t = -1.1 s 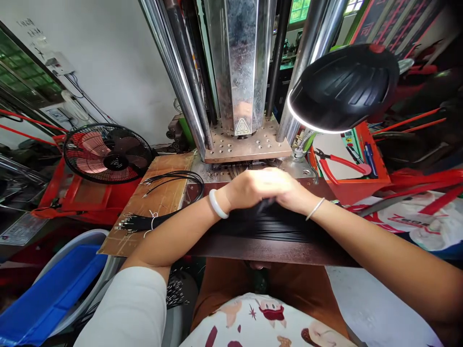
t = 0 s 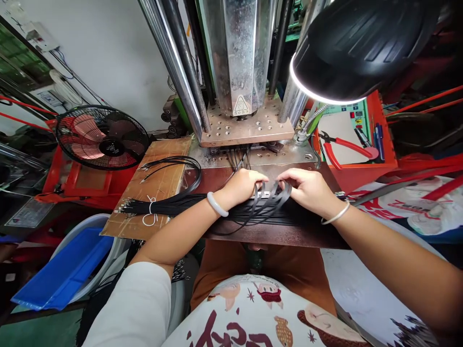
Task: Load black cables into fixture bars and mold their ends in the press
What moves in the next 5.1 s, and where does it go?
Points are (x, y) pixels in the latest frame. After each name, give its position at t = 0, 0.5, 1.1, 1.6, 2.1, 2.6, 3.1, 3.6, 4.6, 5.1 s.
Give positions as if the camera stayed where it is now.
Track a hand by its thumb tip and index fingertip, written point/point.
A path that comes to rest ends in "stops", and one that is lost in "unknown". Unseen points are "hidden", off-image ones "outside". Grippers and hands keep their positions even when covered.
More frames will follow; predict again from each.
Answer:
small bunch of black cables: (260, 210) (260, 212) (260, 221) (258, 214) (258, 220) (260, 220) (256, 221) (259, 221) stops
left hand: (261, 183)/(269, 185) (257, 188)/(264, 191) (259, 195)/(267, 195) (256, 184)/(257, 185) (250, 190)/(258, 191) (253, 196)/(260, 197) (231, 177)/(239, 168) (230, 172)/(233, 167) (230, 172)/(233, 167) (226, 161)/(232, 150)
right hand: (283, 185)/(276, 185) (273, 191)/(272, 194) (272, 196)/(267, 199) (280, 190)/(277, 193) (283, 189)/(281, 184) (282, 192)/(278, 195) (282, 194)/(275, 195) (293, 190)/(285, 193) (301, 195)/(289, 197) (294, 168)/(287, 162)

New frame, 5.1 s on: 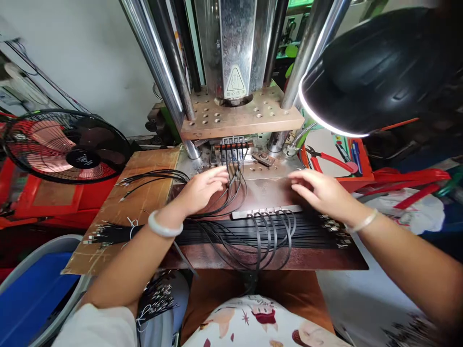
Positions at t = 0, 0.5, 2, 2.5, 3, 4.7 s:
slotted metal fixture bar: (266, 211) (266, 211) (266, 212) (237, 143) (235, 150) (233, 143)
slotted metal fixture bar: (234, 142) (236, 146) (262, 171) stops
small bunch of black cables: (259, 243) (259, 243) (259, 243) (231, 195) (228, 191) (215, 191)
small bunch of black cables: (231, 188) (237, 191) (167, 180) (161, 174) stops
right hand: (289, 184)/(281, 177) (248, 136)/(249, 141) (288, 206)/(287, 205) unknown

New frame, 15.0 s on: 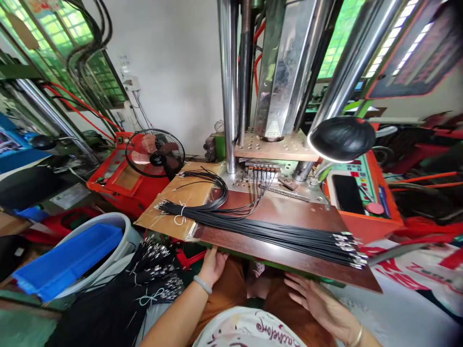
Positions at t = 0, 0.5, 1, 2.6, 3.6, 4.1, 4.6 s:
small bunch of black cables: hidden hidden hidden hidden (295, 221) (307, 214) (308, 208)
left hand: (219, 238)/(217, 234) (212, 241)/(216, 235) (212, 239)/(214, 238) (244, 288)/(243, 286) (276, 216)/(272, 215) (299, 221)/(286, 218) (304, 215)/(291, 212)

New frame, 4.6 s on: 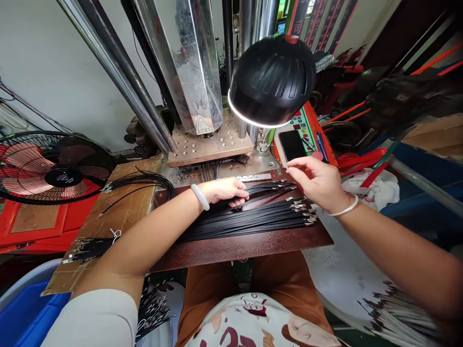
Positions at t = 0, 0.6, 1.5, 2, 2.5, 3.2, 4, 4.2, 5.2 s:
small bunch of black cables: (259, 189) (229, 197) (217, 196) (239, 221) (238, 229) stops
left hand: (256, 199)/(244, 201) (238, 182)/(247, 179) (231, 182)/(231, 182) (225, 195)/(234, 192) (229, 205)/(239, 206) (226, 205)/(229, 207) (217, 202)/(224, 202) (225, 207)/(231, 208) (226, 208)/(226, 210)
right hand: (291, 167)/(288, 164) (240, 183)/(232, 176) (232, 192)/(236, 196) (249, 199)/(244, 200) (246, 205)/(238, 209) (252, 204)/(249, 209) (260, 214)/(259, 213) (274, 211)/(275, 210) (261, 199)/(256, 203)

